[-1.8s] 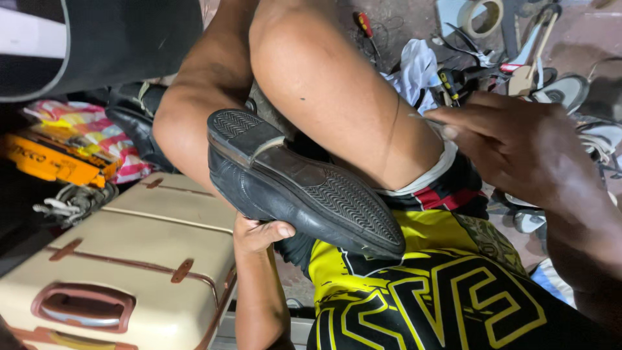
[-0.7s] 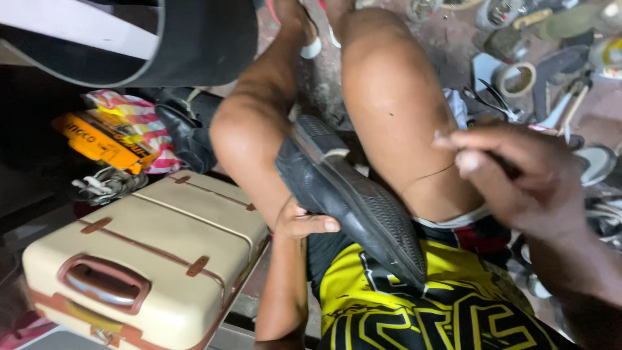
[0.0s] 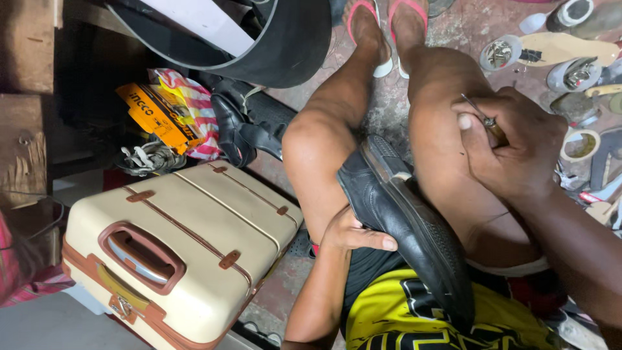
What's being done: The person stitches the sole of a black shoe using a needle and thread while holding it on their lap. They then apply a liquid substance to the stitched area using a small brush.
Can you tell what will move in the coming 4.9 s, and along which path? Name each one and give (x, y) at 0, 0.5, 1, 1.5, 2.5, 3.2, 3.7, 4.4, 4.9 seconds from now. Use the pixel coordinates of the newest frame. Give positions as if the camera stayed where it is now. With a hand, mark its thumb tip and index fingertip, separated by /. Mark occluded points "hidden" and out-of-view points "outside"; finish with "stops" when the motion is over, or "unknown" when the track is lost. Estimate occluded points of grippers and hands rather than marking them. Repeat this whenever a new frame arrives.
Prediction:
black leather shoe: (406, 226) (404, 224) (403, 223) (402, 219) (401, 219) (401, 221) (399, 214) (412, 210) (383, 222)
stitching awl: (488, 122) (485, 118) (498, 116) (506, 115) (498, 124) (495, 124) (494, 120) (459, 123) (456, 117)
left hand: (391, 247)/(406, 212) (392, 243)/(405, 220) (390, 243)/(403, 212) (393, 245)/(405, 226) (389, 250)/(399, 229) (388, 249)/(400, 225) (384, 246)/(395, 223) (383, 222)/(394, 157) (360, 247)/(368, 211)
right hand: (465, 114)/(465, 108) (462, 109)/(473, 114) (472, 101)/(485, 114) (475, 106)/(481, 107) (470, 111)/(476, 112) (467, 111)/(472, 116) (467, 108)/(471, 104) (443, 122)/(452, 112) (441, 117)/(449, 105)

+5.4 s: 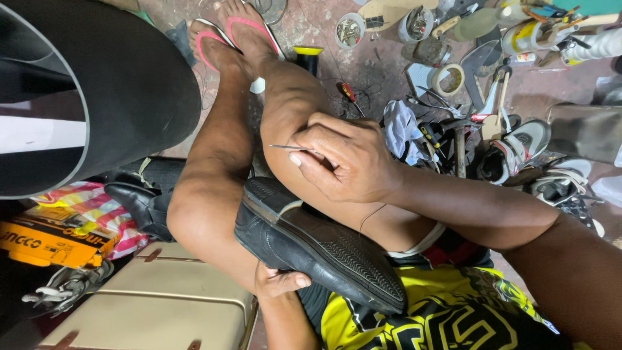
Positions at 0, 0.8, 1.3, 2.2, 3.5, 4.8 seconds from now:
black leather shoe: (317, 247) (318, 246) (317, 247) (303, 255) (306, 286) (318, 246)
stitching awl: (309, 151) (327, 150) (416, 252) (412, 275) (364, 339) (388, 276)
left hand: (306, 283)/(297, 240) (305, 286)/(293, 239) (307, 281)/(301, 248) (297, 293)/(277, 237) (288, 272)/(260, 222) (326, 299)/(321, 244)
right hand: (296, 155)/(297, 145) (309, 156)/(311, 147) (411, 286)/(393, 252) (407, 302)/(385, 274) (392, 338)/(355, 335) (427, 276)/(388, 264)

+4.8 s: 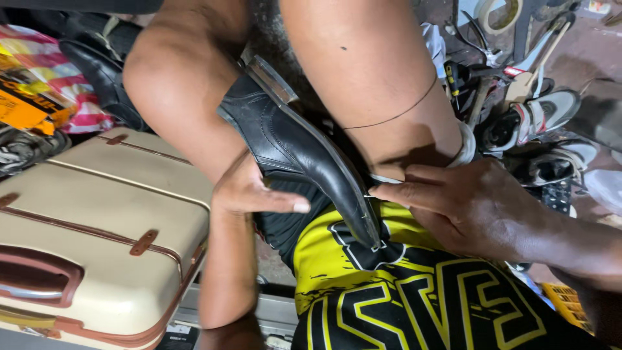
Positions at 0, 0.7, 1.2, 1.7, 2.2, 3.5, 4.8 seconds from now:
black leather shoe: (303, 151) (316, 143) (318, 145) (315, 146) (324, 146) (312, 136) (312, 135)
stitching awl: (374, 196) (386, 185) (386, 184) (378, 181) hidden (411, 162) (402, 158)
black thread: (400, 114) (400, 114) (400, 114) (400, 114) (400, 114) (397, 95) (397, 94)
left hand: (301, 209)/(307, 149) (362, 201)/(356, 163) (367, 195)/(358, 170) (368, 190)/(357, 170) (369, 190)/(363, 168) (206, 164)/(185, 145) (264, 139)/(264, 161)
right hand: (417, 203)/(377, 184) (425, 210)/(389, 179) (428, 224)/(389, 175) (408, 203)/(382, 179) (413, 201)/(400, 187) (407, 158)/(399, 151) (419, 160)/(395, 154)

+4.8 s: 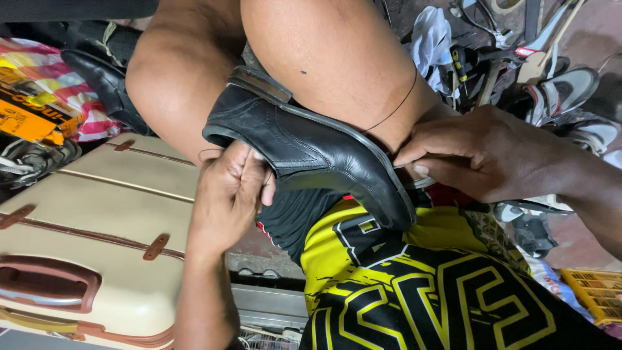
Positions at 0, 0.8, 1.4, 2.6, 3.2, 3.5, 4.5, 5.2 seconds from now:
black leather shoe: (313, 148) (313, 150) (315, 147) (309, 156) (333, 138) (333, 139) (332, 135) (333, 140)
stitching awl: (406, 169) (395, 173) (398, 172) (432, 160) (436, 179) (444, 162) (455, 148) (442, 169)
black thread: (398, 107) (399, 104) (404, 103) (389, 110) (419, 92) (419, 92) (429, 85) (425, 92)
left hand: (264, 154)/(264, 175) (324, 181)/(331, 153) (320, 177)/(325, 150) (252, 180)/(243, 163) (418, 192)/(440, 159) (412, 202)/(438, 163) (438, 154)/(436, 139) (389, 167)/(395, 157)
right hand: (423, 171)/(399, 164) (420, 189)/(400, 167) (427, 181)/(413, 168) (440, 165)/(474, 146) (443, 179)/(454, 157) (473, 172)/(471, 157) (467, 164)/(476, 146) (446, 171)/(430, 157)

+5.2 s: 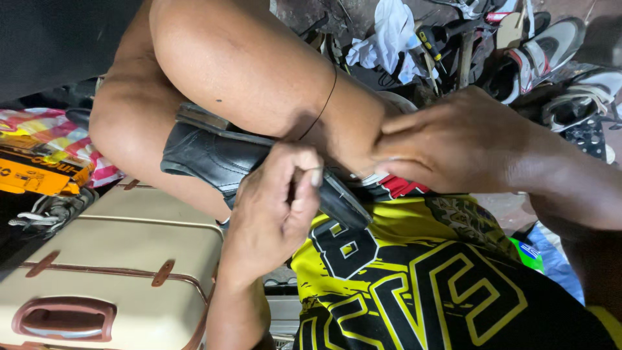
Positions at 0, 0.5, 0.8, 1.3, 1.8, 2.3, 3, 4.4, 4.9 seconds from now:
black leather shoe: (251, 163) (256, 172) (245, 164) (242, 165) (246, 161) (271, 167) (261, 159) (266, 171) (269, 170)
stitching awl: (375, 167) (371, 183) (382, 191) (383, 184) (384, 178) (377, 163) (364, 159) (377, 174) (377, 168)
black thread: (327, 102) (327, 99) (333, 106) (366, 142) (372, 136) (364, 156) (188, 200) (366, 141) (382, 115)
left hand: (310, 177)/(308, 168) (288, 223)/(286, 199) (348, 218)/(333, 154) (357, 220)/(306, 132) (358, 200)/(292, 110) (234, 195)/(239, 186) (135, 214)/(127, 245) (244, 185)/(245, 172) (231, 196)/(231, 169)
right hand: (383, 168)/(371, 155) (367, 206)/(368, 202) (374, 218)/(378, 216) (420, 108)/(418, 100) (390, 182)/(367, 159) (363, 197)/(339, 151) (334, 200)/(324, 149) (373, 226)/(358, 151) (367, 188)/(370, 174)

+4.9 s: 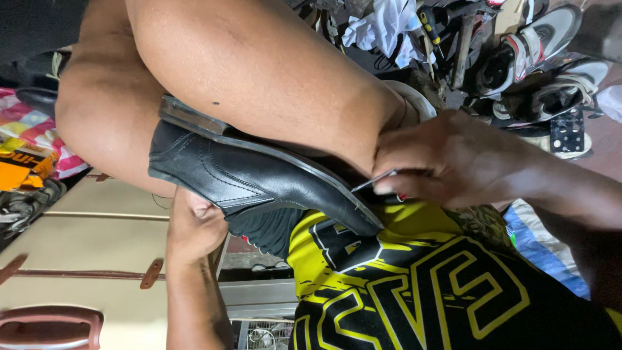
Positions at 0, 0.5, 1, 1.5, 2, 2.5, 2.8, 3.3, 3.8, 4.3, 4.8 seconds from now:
black leather shoe: (264, 170) (264, 171) (266, 175) (264, 167) (275, 171) (254, 182) (250, 192) (253, 201) (248, 185) (255, 171) (260, 164)
stitching awl: (391, 173) (371, 134) (370, 126) (375, 147) (367, 133) (374, 149) (352, 208) (319, 257) (318, 234) (334, 194) (339, 189)
black thread: (400, 117) (367, 88) (372, 86) (368, 89) (365, 92) (337, 167) (347, 116) stops
left hand: (223, 200)/(223, 170) (233, 203)/(245, 186) (235, 208)/(246, 185) (248, 217)/(242, 164) (270, 209)/(258, 180) (267, 215)/(261, 191) (245, 234)/(242, 214) (240, 241)/(230, 205) (247, 231)/(243, 207) (275, 218)/(264, 171) (308, 208)/(295, 168)
right hand: (382, 195)/(382, 178) (367, 147)/(366, 170) (351, 142)/(378, 165) (361, 140)/(372, 163) (356, 133)/(361, 157) (378, 158)/(354, 149) (380, 211)/(356, 198) (349, 259)/(306, 252) (368, 247)/(318, 228) (380, 201)/(334, 190) (390, 209)/(338, 184)

